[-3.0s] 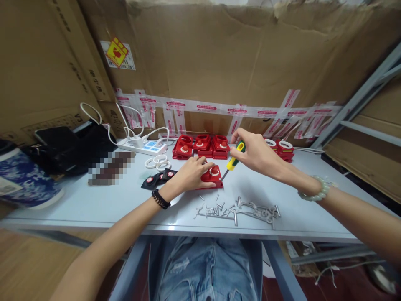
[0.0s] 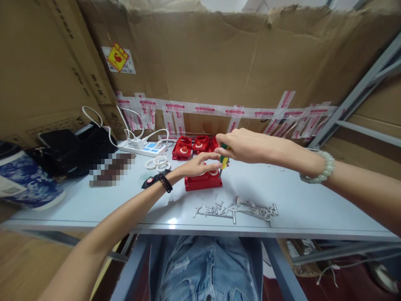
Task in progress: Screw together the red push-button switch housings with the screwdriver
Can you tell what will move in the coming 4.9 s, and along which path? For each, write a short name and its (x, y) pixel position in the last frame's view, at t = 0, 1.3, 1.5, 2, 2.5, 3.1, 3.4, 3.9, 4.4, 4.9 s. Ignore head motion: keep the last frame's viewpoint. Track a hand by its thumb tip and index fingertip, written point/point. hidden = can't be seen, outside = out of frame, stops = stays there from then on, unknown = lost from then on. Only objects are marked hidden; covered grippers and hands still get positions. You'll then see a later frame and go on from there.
right hand: (219, 149)/(226, 152) (219, 155)/(218, 152) (215, 149)/(221, 149) (211, 151)/(220, 152) (215, 151)/(221, 151) (215, 154)/(220, 151) (219, 153)/(219, 149) (219, 155)/(221, 152) (216, 154)/(221, 149) (215, 147)/(221, 144)

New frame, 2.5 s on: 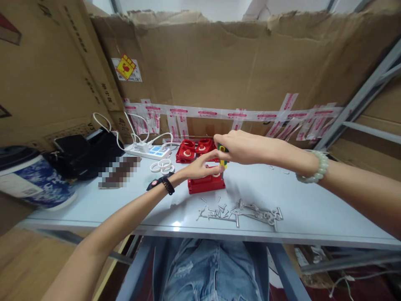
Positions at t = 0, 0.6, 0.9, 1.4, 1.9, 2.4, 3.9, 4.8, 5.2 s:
green and yellow screwdriver: (223, 159) (226, 157) (226, 160) (225, 157) (225, 158) (223, 157) (226, 158) (243, 157) (223, 172)
left hand: (225, 169)/(229, 159) (225, 169)/(228, 165) (226, 171)/(230, 165) (226, 169)/(228, 166) (228, 172)/(230, 166) (227, 167)/(229, 159) (214, 184)/(216, 167) stops
right hand: (218, 154)/(224, 154) (217, 157)/(222, 154) (221, 156)/(221, 152) (221, 158)/(224, 155) (218, 157)/(223, 152) (218, 150)/(223, 147) (223, 152)/(223, 148) (229, 143)/(225, 145) (216, 175)/(223, 179)

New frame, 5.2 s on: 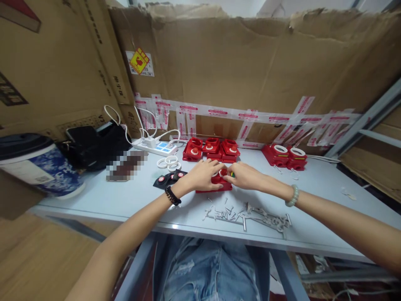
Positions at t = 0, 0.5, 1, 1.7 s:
green and yellow screwdriver: (232, 174) (233, 174) (239, 197) (238, 180)
red switch housing cover with white rings: (217, 176) (219, 176) (216, 164) (187, 136)
left hand: (223, 185)/(224, 171) (222, 185)/(224, 170) (223, 172)/(224, 158) (193, 141)/(189, 127)
right hand: (225, 177)/(231, 181) (232, 177)/(233, 179) (237, 203)/(235, 205) (205, 171)/(211, 170)

